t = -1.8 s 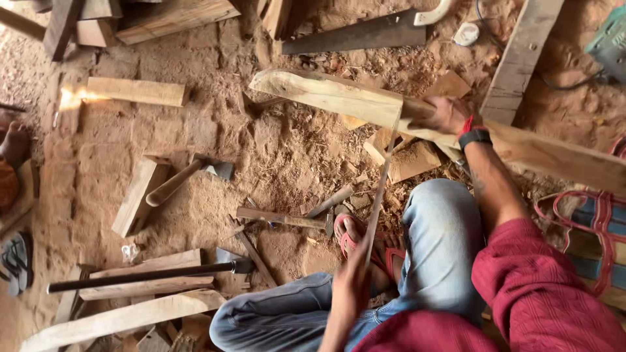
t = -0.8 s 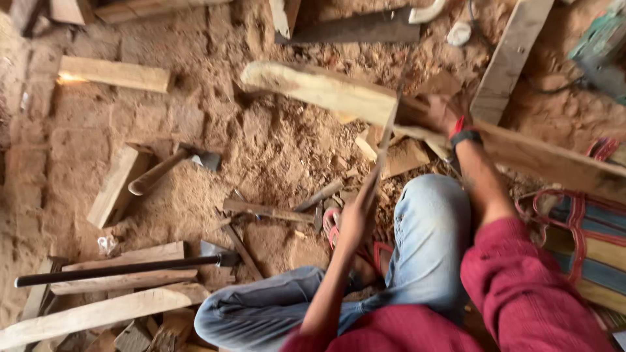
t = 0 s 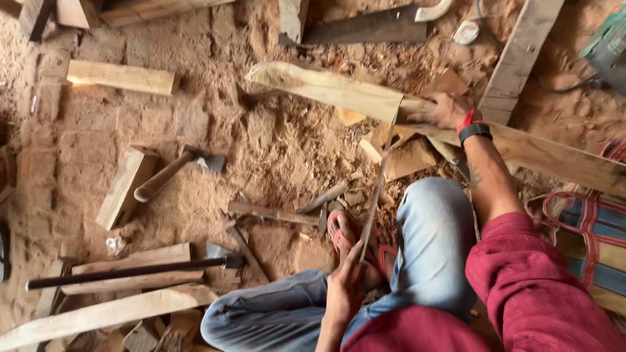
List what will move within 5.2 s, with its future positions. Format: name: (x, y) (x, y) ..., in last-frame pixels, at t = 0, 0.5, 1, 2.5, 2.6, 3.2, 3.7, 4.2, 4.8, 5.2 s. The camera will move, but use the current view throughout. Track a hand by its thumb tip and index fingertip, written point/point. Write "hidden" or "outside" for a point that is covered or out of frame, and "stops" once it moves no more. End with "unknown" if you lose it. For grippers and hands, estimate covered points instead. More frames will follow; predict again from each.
hand saw with pointed blade and wooden handle: (377, 196) (387, 152) (313, 139) (312, 186) (312, 186) (313, 184) (312, 177) (311, 182) (304, 180) (315, 191)
long wooden beam: (474, 133) (479, 139) (510, 166) (506, 167) (510, 168) outside (450, 89) (441, 144) (451, 135) (454, 142)
left hand: (356, 276)/(356, 251) (374, 215)/(378, 182) (330, 227)/(307, 213) (350, 240)/(337, 217) (350, 239)/(337, 217) (351, 234)/(339, 213) (354, 232)/(341, 210) (356, 237)/(339, 216) (343, 227)/(322, 211) (333, 236)/(313, 222)
right hand: (410, 116)/(415, 95) (411, 117)/(425, 99) (405, 144)/(428, 106) (542, 159)/(530, 151) (545, 165)/(533, 155) outside (477, 126)/(510, 84) (437, 154)/(448, 117) (439, 149)/(466, 100) (432, 180)/(457, 154)

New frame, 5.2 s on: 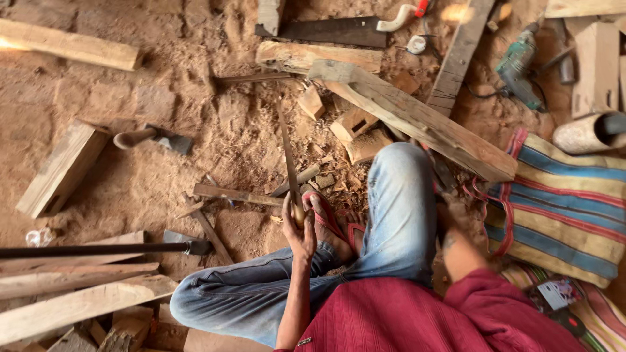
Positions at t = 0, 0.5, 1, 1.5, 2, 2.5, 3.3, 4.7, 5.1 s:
hand saw with pointed blade and wooden handle: (290, 164) (329, 137) (328, 139) (265, 126) (336, 170) (354, 142) (316, 155) (325, 160) (329, 157)
left hand: (306, 212)/(287, 196) (305, 195)/(305, 186) (291, 196)/(303, 198) (292, 205)/(312, 208) (315, 209)/(328, 214) (313, 247)/(323, 237) (307, 231)/(314, 227) (307, 207)/(308, 201) (308, 209)/(308, 207)
right hand: (394, 164)/(416, 140) (391, 192)/(398, 188) (429, 136)/(414, 144) (336, 170)/(325, 131) (325, 181)/(345, 133) (347, 169)/(340, 162) (338, 136)/(337, 123) (406, 257)/(413, 250) (398, 260)/(403, 256)

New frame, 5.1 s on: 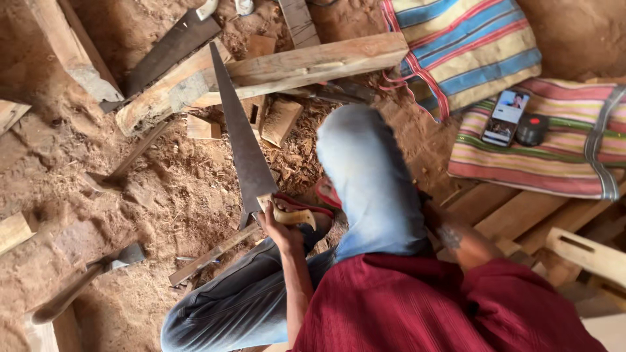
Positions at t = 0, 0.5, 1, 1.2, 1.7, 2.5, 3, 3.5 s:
hand saw with pointed blade and wooden handle: (246, 147) (253, 141) (265, 158) (252, 135) (210, 163) (193, 183) (190, 159) (217, 136)
short wooden offcut with rough end: (168, 90) (168, 90) (168, 90) (168, 90) (168, 90) (191, 33) outside hidden
left hand: (268, 204)/(268, 202) (285, 191)/(281, 193) (295, 187)/(268, 179) (288, 183)/(266, 177) (264, 213)/(244, 216) (243, 240)/(219, 244) (253, 212)/(232, 212) (255, 201)/(236, 200)
right hand: (378, 178)/(380, 171) (357, 161)/(358, 157) (345, 73)/(344, 67) (313, 11)/outside (252, 39)/(232, 10) (209, 29)/outside outside outside

